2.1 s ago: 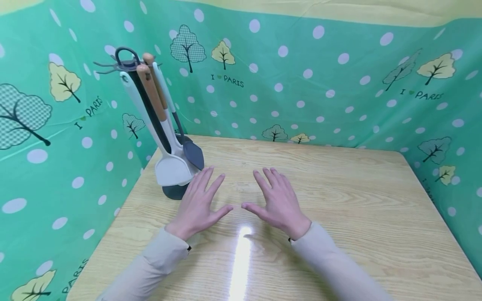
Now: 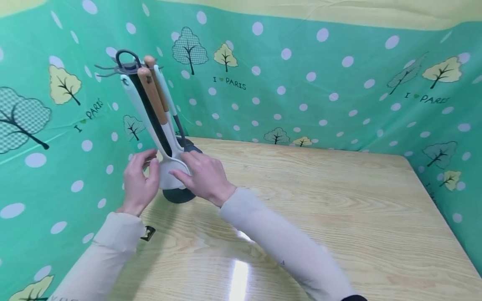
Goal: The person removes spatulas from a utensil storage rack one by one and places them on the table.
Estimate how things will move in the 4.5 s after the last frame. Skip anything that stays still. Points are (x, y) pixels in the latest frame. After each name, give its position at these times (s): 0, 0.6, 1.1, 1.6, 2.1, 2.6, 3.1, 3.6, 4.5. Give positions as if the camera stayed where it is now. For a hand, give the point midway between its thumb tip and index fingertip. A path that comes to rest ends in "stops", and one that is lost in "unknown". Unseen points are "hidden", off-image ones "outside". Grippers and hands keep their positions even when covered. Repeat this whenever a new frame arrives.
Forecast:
black utensil rack with hanging utensils: (157, 131) (157, 131) (158, 130) (157, 130) (158, 131) (159, 131) (160, 135) (164, 136) (174, 138)
white spatula with mint handle: (155, 137) (155, 137) (155, 137) (154, 138) (155, 138) (161, 140) (169, 140) (177, 141) (189, 140)
left hand: (151, 155) (152, 144) (157, 145) (158, 150) (160, 148) (162, 148) (166, 151) (169, 152) (178, 154)
right hand: (170, 165) (158, 156) (155, 152) (151, 153) (155, 155) (160, 154) (167, 155) (178, 152) (189, 153)

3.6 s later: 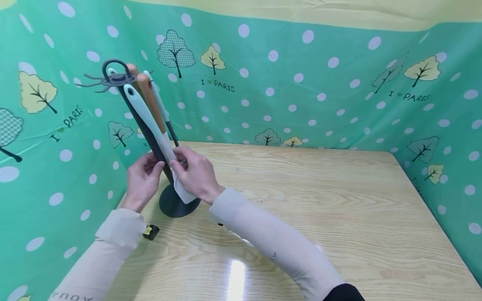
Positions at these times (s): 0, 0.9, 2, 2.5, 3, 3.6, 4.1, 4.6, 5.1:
black utensil rack with hanging utensils: (151, 142) (162, 144) (179, 143) (186, 143) (193, 143) (202, 143) (210, 144) (215, 144) (215, 144)
white spatula with mint handle: (165, 146) (178, 146) (195, 144) (202, 144) (210, 144) (218, 145) (225, 145) (232, 146) (232, 146)
left hand: (157, 158) (167, 159) (182, 160) (190, 160) (196, 160) (204, 161) (211, 161) (217, 161) (217, 162)
right hand: (167, 158) (179, 158) (195, 158) (201, 158) (210, 158) (217, 158) (224, 159) (231, 159) (229, 160)

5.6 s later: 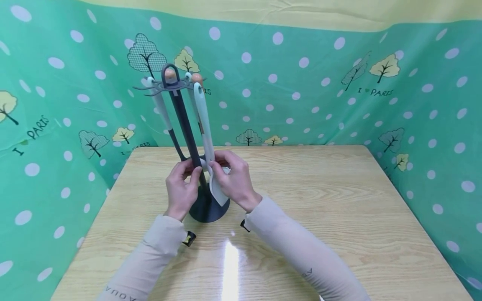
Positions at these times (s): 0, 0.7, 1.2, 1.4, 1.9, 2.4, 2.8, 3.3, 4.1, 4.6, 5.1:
white spatula with mint handle: (209, 145) (216, 146) (230, 150) (236, 151) (248, 152) (259, 155) (276, 158) (295, 159) (313, 167) (327, 171) (346, 177)
right hand: (207, 160) (211, 161) (224, 165) (230, 165) (242, 165) (253, 168) (270, 167) (289, 168) (309, 175) (325, 179) (345, 183)

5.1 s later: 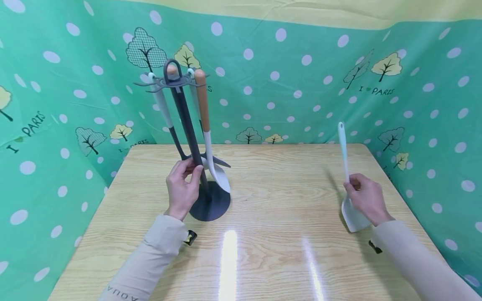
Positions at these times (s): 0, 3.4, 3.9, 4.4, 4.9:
white spatula with mint handle: (347, 176) hidden hidden (378, 202) (380, 207)

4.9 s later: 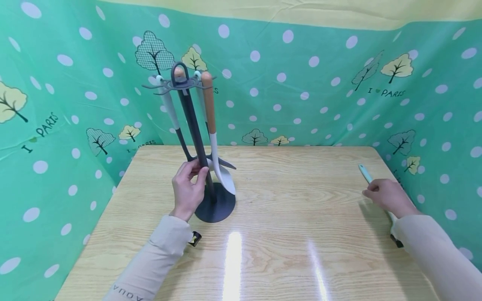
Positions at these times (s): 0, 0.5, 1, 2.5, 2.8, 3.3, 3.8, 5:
right hand: (366, 194) (348, 194) (329, 194) (283, 187) (272, 184) (257, 182) (243, 179) (211, 158)

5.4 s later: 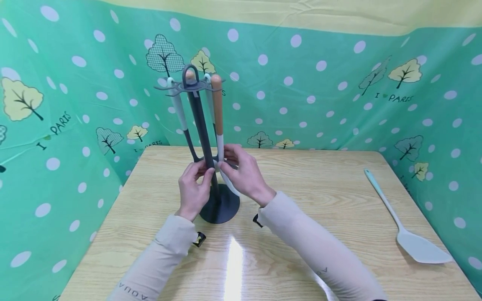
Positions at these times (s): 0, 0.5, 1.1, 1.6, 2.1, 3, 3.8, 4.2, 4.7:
white spatula with wooden handle: (220, 140) (221, 143) (220, 145) (221, 148) (223, 151) (223, 153) (227, 153) (230, 153) (237, 154)
right hand: (217, 155) (216, 156) (215, 161) (216, 163) (217, 165) (218, 168) (221, 167) (224, 167) (231, 169)

